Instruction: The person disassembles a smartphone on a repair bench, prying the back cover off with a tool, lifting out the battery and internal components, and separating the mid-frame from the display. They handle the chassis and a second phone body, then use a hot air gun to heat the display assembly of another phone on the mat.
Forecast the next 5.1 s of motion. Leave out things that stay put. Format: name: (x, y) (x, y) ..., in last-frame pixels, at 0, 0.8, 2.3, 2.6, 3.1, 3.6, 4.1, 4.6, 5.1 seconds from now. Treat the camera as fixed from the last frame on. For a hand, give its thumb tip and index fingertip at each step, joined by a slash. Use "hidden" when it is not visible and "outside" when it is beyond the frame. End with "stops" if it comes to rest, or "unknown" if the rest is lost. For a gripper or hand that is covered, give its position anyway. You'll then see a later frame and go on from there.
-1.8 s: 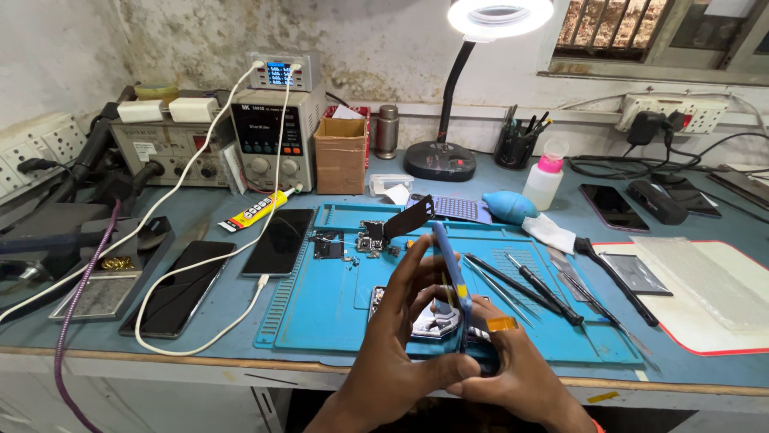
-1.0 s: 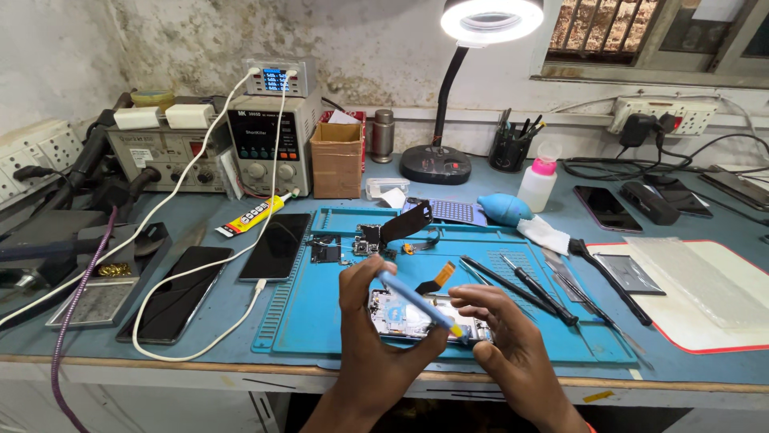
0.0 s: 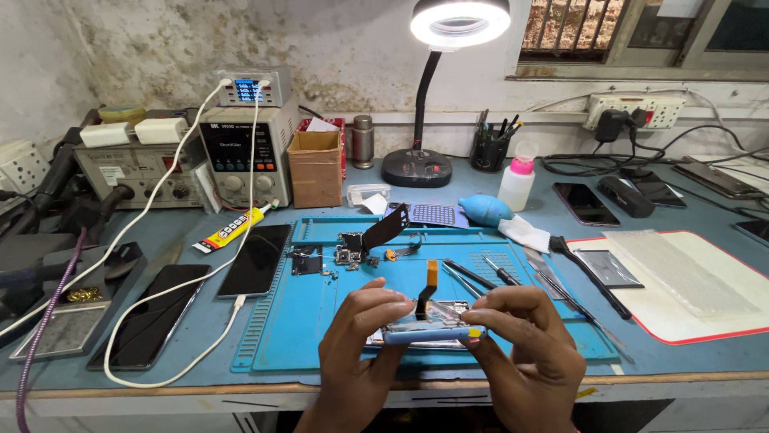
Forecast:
blue-edged phone display frame with orange flex cable: (430, 327) (427, 323) (427, 321) (428, 320) (427, 321) (430, 320) (442, 323) (715, 340) (715, 340)
left hand: (413, 330)/(405, 306) (410, 333)/(407, 317) (418, 339)/(426, 320) (417, 340)/(425, 320) (419, 339)/(427, 320) (414, 336)/(423, 318) (411, 328)/(416, 303) (409, 306)/(404, 267) (409, 342)/(385, 270)
right hand: (461, 337)/(470, 311) (493, 330)/(469, 308) (516, 323)/(493, 314) (514, 323)/(494, 315) (515, 324)/(495, 315) (515, 323)/(493, 311) (513, 310)/(473, 292) (534, 305)/(507, 303) (494, 302)/(495, 305)

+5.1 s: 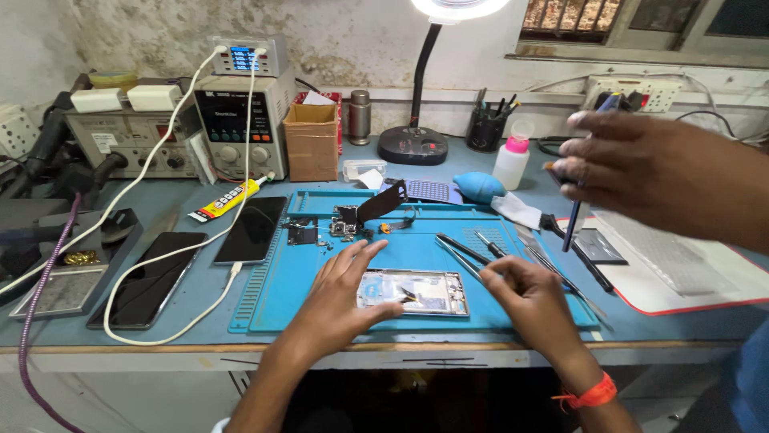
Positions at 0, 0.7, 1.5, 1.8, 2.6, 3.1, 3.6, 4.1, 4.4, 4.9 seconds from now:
left hand: (401, 311)/(380, 243) (388, 317)/(368, 256) (345, 262)/(353, 259) (341, 262)/(349, 260) (391, 318)/(371, 249) (386, 325)/(371, 258) (361, 328)/(364, 259) (363, 323)/(368, 262) (365, 322)/(363, 260) (364, 320)/(363, 267)
right hand: (484, 275)/(485, 279) (475, 283)/(476, 276) (483, 275)/(483, 275) (487, 273)/(485, 277) (486, 276)/(486, 283) (483, 288)/(486, 285) (453, 322)/(453, 256) (450, 321)/(448, 255) (454, 315)/(452, 252) (450, 318)/(440, 267)

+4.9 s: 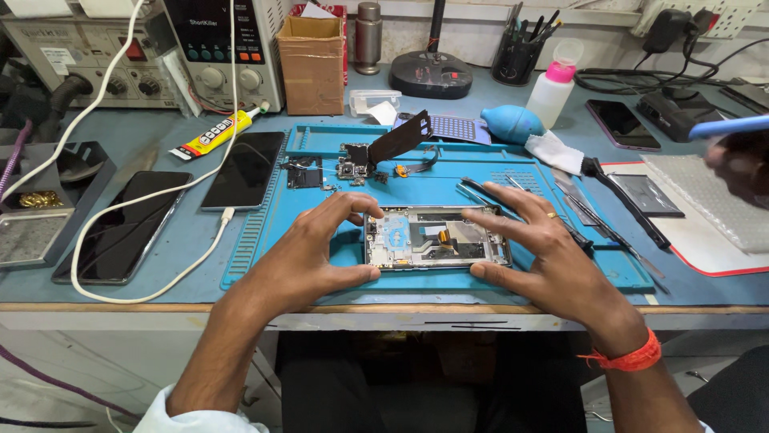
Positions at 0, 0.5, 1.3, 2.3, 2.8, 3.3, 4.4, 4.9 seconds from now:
stripped silver phone chassis: (437, 238) (437, 238) (435, 239) (412, 232) (403, 208) (426, 213) (462, 196) (459, 186)
bunch of black screwdrivers and tweezers: (524, 197) (524, 197) (524, 197) (524, 197) (524, 197) (527, 209) (563, 194) (566, 197)
left hand: (377, 276)/(376, 216) (377, 276)/(378, 215) (381, 276)/(376, 215) (359, 265)/(352, 205) (349, 241)/(351, 186) (370, 240)/(378, 187) (412, 224)/(422, 173) (413, 208)/(423, 156)
right hand: (474, 275)/(465, 217) (473, 277)/(458, 235) (445, 289)/(429, 253) (455, 252)/(461, 206) (483, 221)/(491, 188) (497, 215)/(502, 191) (544, 202)/(536, 187) (543, 203)/(535, 190)

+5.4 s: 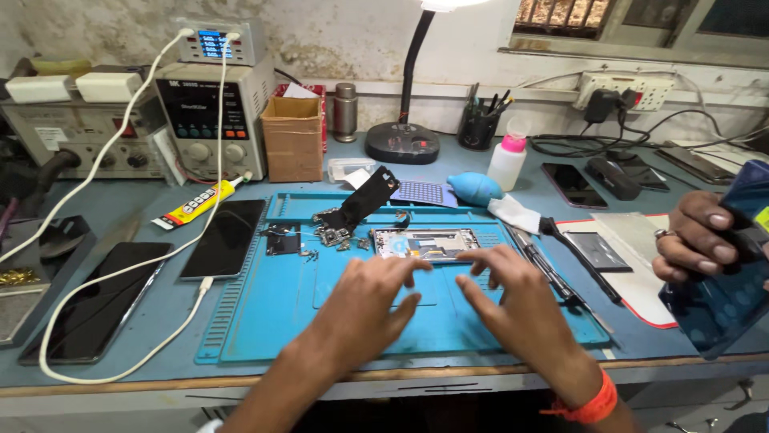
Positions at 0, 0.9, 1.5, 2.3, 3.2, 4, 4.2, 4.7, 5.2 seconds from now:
left hand: (415, 304)/(424, 273) (410, 326)/(411, 323) (410, 323)/(407, 320) (416, 313)/(406, 318) (429, 362)/(405, 345) stops
right hand: (463, 282)/(462, 261) (465, 292)/(469, 291) (465, 290)/(469, 289) (465, 292)/(469, 291) (458, 298)/(460, 294) stops

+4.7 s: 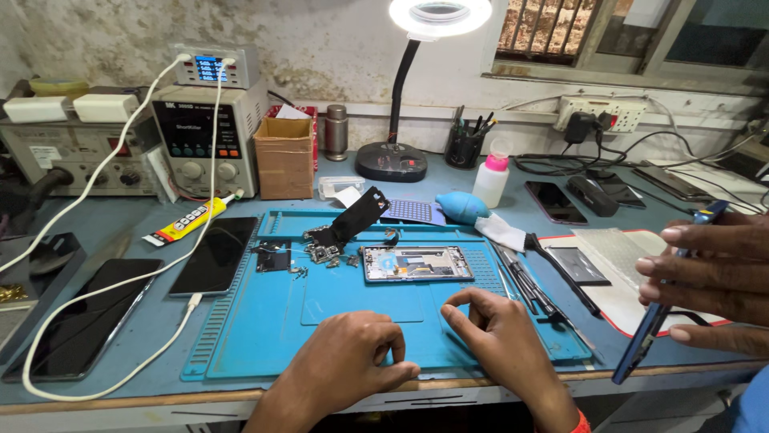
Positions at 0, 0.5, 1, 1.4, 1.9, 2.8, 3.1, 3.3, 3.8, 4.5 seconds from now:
blue-edged phone display frame with orange flex cable: (667, 295) (667, 295) (667, 295) (667, 295) (443, 251) (428, 264) (389, 267) (382, 269) (412, 269) (405, 320)
left hand: (414, 376)/(386, 362) (414, 375)/(390, 361) (422, 383)/(396, 353) (429, 286)/(395, 245) (423, 231)/(409, 210) (416, 285)/(416, 258) (384, 267)/(374, 245) (375, 272)/(351, 244) (296, 235)/(226, 204) (361, 368)/(366, 269)
right hand: (446, 313)/(449, 311) (448, 313)/(451, 309) (449, 313)/(453, 311) (576, 302)/(568, 283) (497, 295)/(502, 271) (437, 323)/(497, 227) (399, 336)/(445, 241) (399, 335)/(433, 251) (434, 324)/(456, 242) (447, 357)/(419, 268)

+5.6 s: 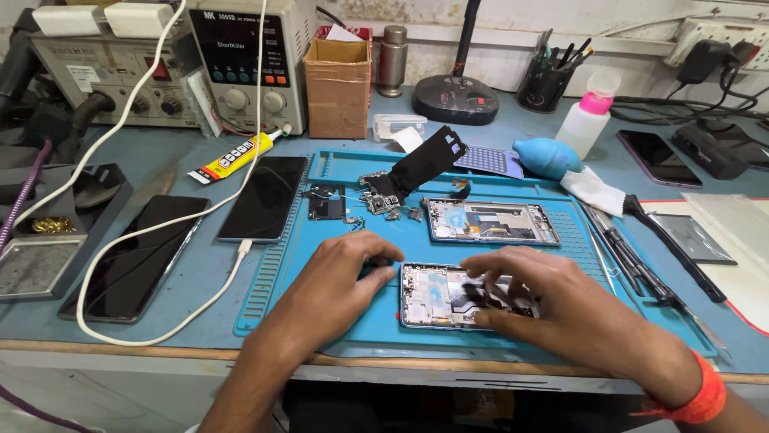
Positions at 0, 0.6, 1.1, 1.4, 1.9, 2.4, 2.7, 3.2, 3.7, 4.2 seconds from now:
black rotary tool with thin metal rod: (711, 150) (711, 150) (711, 150) (711, 150) (719, 135) (735, 119) outside outside (721, 357) (692, 320)
left hand: (395, 271)/(399, 257) (404, 271)/(398, 265) (424, 290)/(412, 253) (427, 290)/(411, 256) (385, 313)/(384, 279) (386, 315)/(389, 268) (394, 346)/(393, 259) (406, 333)/(410, 247) (409, 325)/(417, 249) (459, 334)/(466, 260)
right hand: (481, 322)/(465, 270) (551, 265)/(551, 247) (567, 188)/(580, 143) (558, 179)/(564, 144) (682, 142)/(732, 127) (680, 109)/(686, 114) outside outside/(693, 322) (688, 371)/(664, 329) (673, 345)/(642, 300)

